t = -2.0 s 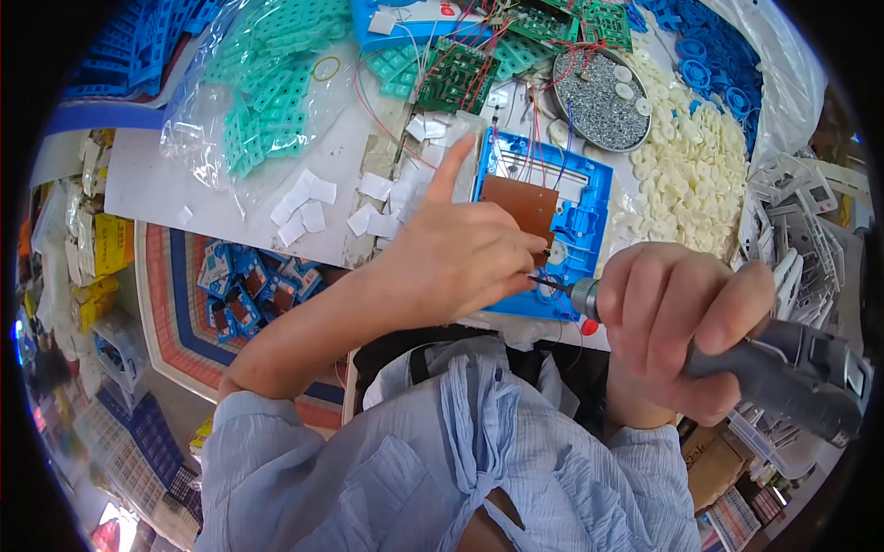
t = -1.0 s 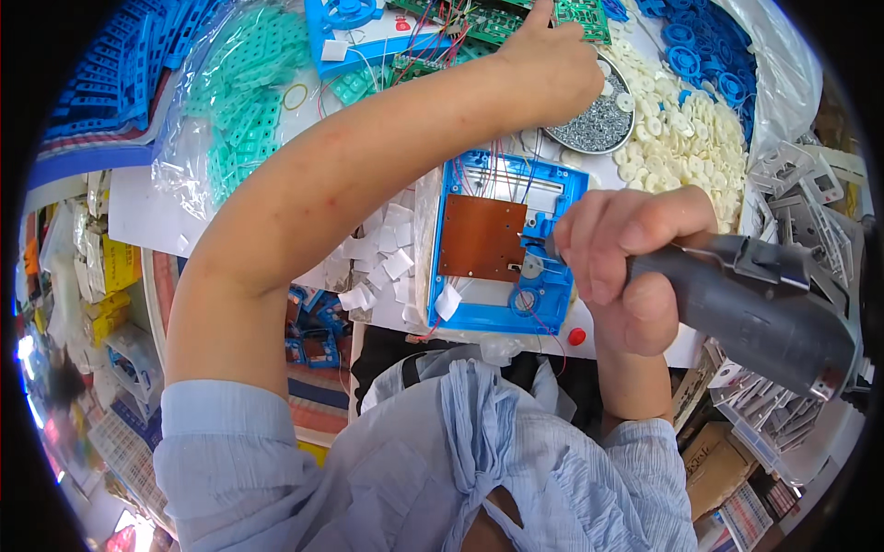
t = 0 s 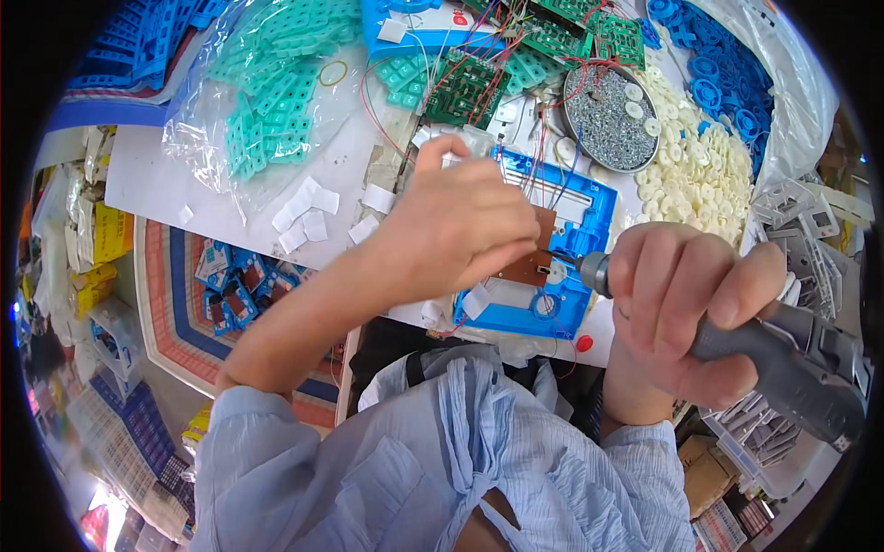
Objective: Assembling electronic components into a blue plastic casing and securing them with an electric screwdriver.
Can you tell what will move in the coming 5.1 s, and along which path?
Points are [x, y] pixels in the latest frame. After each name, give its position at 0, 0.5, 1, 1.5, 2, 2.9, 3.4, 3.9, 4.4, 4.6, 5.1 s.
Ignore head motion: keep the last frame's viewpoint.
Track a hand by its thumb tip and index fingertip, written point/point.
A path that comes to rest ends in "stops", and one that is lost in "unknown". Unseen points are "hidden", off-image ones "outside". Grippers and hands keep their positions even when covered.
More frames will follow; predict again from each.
grey electric screwdriver: [746, 345] [720, 357] [691, 263] [760, 275] [802, 333] stops
thin red wire with metal contact: [456, 327] [456, 327] [456, 327] hidden hidden [481, 285] [483, 285] [483, 291] stops
left hand: [518, 242]/[521, 236] [488, 254]/[494, 249] [358, 333]/[339, 326] [475, 333]/[468, 296] [478, 300]/[486, 286] [465, 296]/[472, 274] [470, 294]/[472, 277] [476, 298]/[470, 298] [468, 295]/[471, 298] stops
right hand: [733, 421]/[728, 312] [689, 440]/[681, 317] [541, 257]/[570, 214] [744, 293]/[712, 157] [707, 338]/[739, 310] [515, 300]/[516, 284] [522, 301]/[518, 281] [498, 295]/[497, 287] stops

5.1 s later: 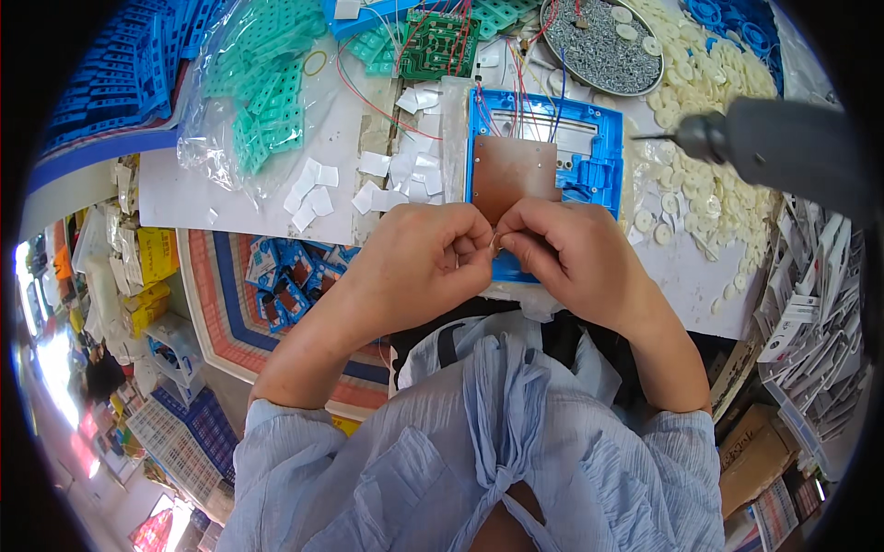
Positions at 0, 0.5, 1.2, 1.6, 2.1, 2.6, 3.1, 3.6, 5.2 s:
thin red wire with metal contact: [493, 244] [492, 246] [492, 243] [490, 239] [519, 257] [517, 257] [513, 256] [517, 252] [508, 250]
left hand: [477, 253]/[477, 252] [478, 260]/[475, 249] [479, 268]/[474, 253] [475, 255]/[470, 248] [503, 265]/[497, 261] [503, 261]/[499, 258] [488, 260]/[483, 253] [497, 256]/[494, 241] [473, 277]/[486, 264]
right hand: [512, 242]/[513, 234] [509, 242]/[512, 235] [511, 242]/[511, 235] [512, 240]/[515, 231] [523, 268]/[532, 263] [523, 271]/[530, 265] [524, 275]/[534, 270] [530, 279]/[537, 264] [531, 256]/[542, 241]

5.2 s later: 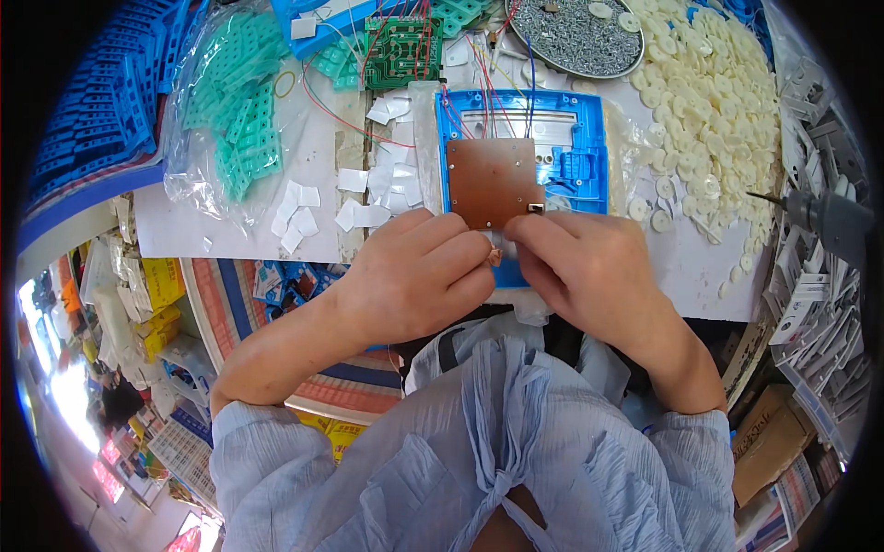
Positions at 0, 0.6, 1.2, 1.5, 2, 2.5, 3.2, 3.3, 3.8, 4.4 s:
thin red wire with metal contact: [496, 254] [487, 266] hidden hidden hidden [483, 232] [487, 234] [467, 245] [443, 234] [467, 226]
left hand: [463, 284]/[474, 271] [459, 297]/[467, 280] [463, 291]/[465, 280] [461, 287]/[463, 273] [456, 271]/[464, 255] [447, 263]/[475, 240] [449, 248]/[432, 238] [414, 256]/[393, 240] [406, 253]/[409, 269] [427, 203]/[430, 215]
right hand: [520, 258]/[529, 243] [504, 265]/[504, 247] [508, 260]/[519, 243] [506, 254]/[518, 246] [507, 244]/[511, 239] [521, 286]/[513, 248] [505, 304]/[501, 240] [507, 305]/[499, 239] [500, 297]/[486, 230] [514, 314]/[479, 244]

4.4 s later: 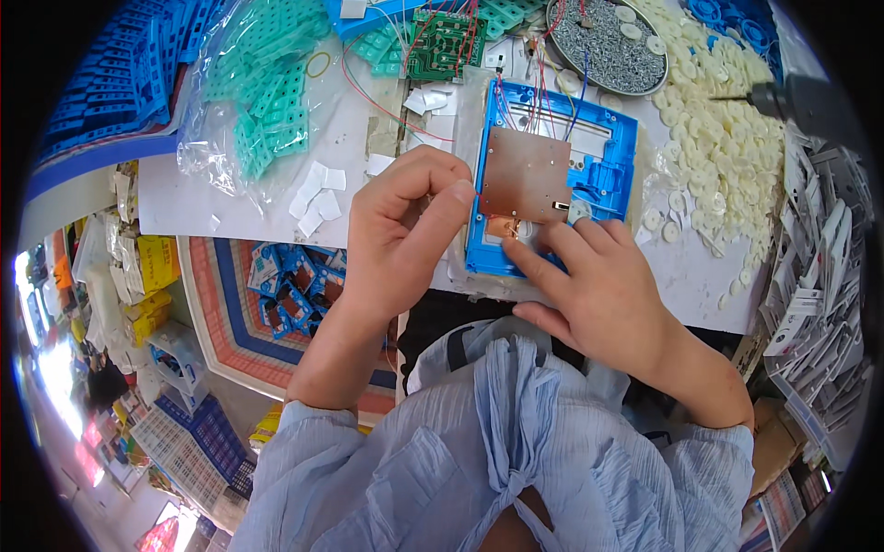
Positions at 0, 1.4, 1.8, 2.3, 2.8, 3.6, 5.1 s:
thin red wire with metal contact: [497, 221] [568, 258] [572, 272] [572, 268] [579, 270] [589, 256] [547, 262]
left hand: [465, 194]/[466, 206] [527, 291]/[542, 285] [531, 300]/[549, 291] [538, 300]/[554, 287] [541, 290]/[559, 280] [534, 300]/[582, 287] [520, 105]/[513, 82]
right hand: [532, 312]/[505, 240] [591, 293]/[599, 237] [585, 286]/[578, 236] [600, 289]/[604, 275] [592, 301]/[600, 297] [596, 298]/[595, 284] [566, 143]/[564, 123]

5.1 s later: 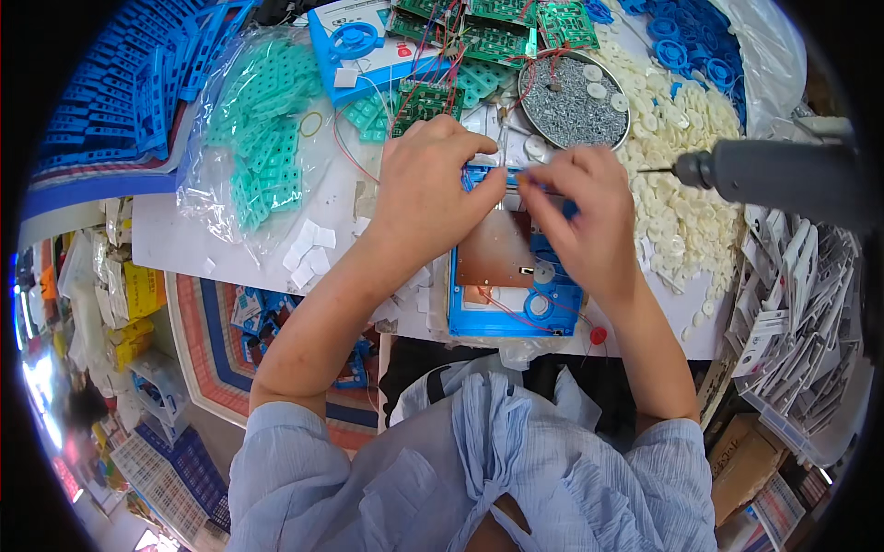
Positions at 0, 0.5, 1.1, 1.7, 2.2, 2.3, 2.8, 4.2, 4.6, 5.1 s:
small black component on thin wires: hidden hidden [543, 207] hidden hidden hidden [548, 216] hidden [464, 153] [487, 168]
left hand: [491, 172]/[486, 149] [528, 213]/[532, 206] [527, 211]/[529, 201] [532, 201]/[535, 190] [531, 201]/[539, 188] [531, 200]/[539, 188] [540, 212]/[533, 204] [507, 206]/[507, 192] [486, 105]/[476, 98] [478, 176]/[473, 164]
right hand: [531, 206]/[529, 189] [494, 319]/[481, 300] [569, 232]/[573, 222] [559, 268]/[556, 260] [553, 251]/[553, 242] [551, 245]/[551, 238] [553, 234]/[555, 223] [555, 269]/[543, 227] [547, 288]/[542, 229] [554, 259]/[548, 219]

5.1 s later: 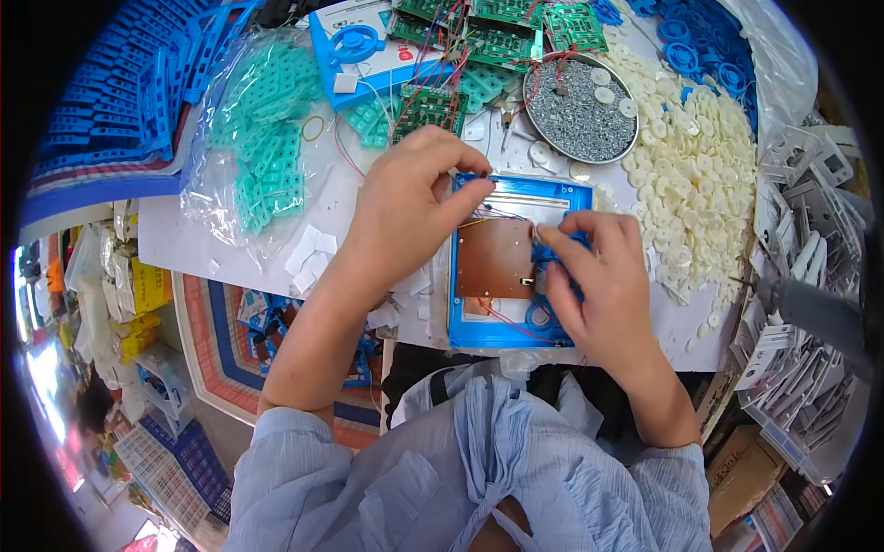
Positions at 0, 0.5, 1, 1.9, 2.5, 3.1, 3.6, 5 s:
small black component on thin wires: [488, 177] [504, 207] [511, 209] [522, 224] [503, 219] [497, 220] [478, 200] [440, 203]
black plastic mechanism: hidden hidden hidden hidden outside [551, 233] [538, 248] [500, 238]
left hand: [480, 184]/[474, 171] [498, 221]/[488, 205] [501, 223]/[500, 208] [508, 242]/[511, 229] [494, 233]/[494, 220] [484, 228]/[487, 221] [468, 211]/[468, 199] [437, 215]/[443, 213]
right hand: [556, 269]/[551, 229] [525, 223]/[517, 202] [529, 260]/[526, 196] outside outside [611, 197]/[571, 221] [583, 262]/[561, 225] [537, 260]/[541, 203]

